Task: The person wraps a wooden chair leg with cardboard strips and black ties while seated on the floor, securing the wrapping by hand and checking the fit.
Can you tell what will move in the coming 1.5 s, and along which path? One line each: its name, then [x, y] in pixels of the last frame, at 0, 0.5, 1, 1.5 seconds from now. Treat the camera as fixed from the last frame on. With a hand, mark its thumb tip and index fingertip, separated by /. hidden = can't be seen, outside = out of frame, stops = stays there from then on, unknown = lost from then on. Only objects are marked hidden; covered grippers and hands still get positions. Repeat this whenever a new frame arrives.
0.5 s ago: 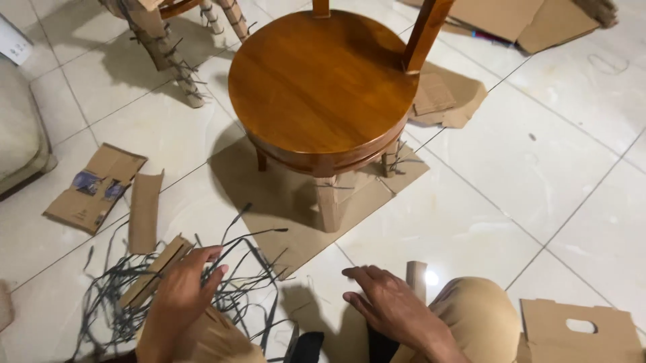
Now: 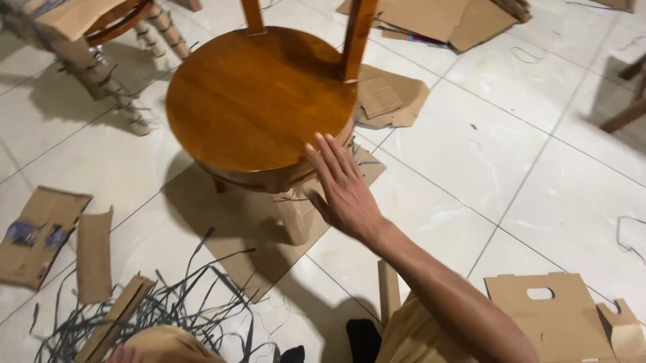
right hand: [309, 197]/[308, 149] [313, 199]/[306, 163] [307, 192]/[323, 153] [290, 175]/[326, 144]

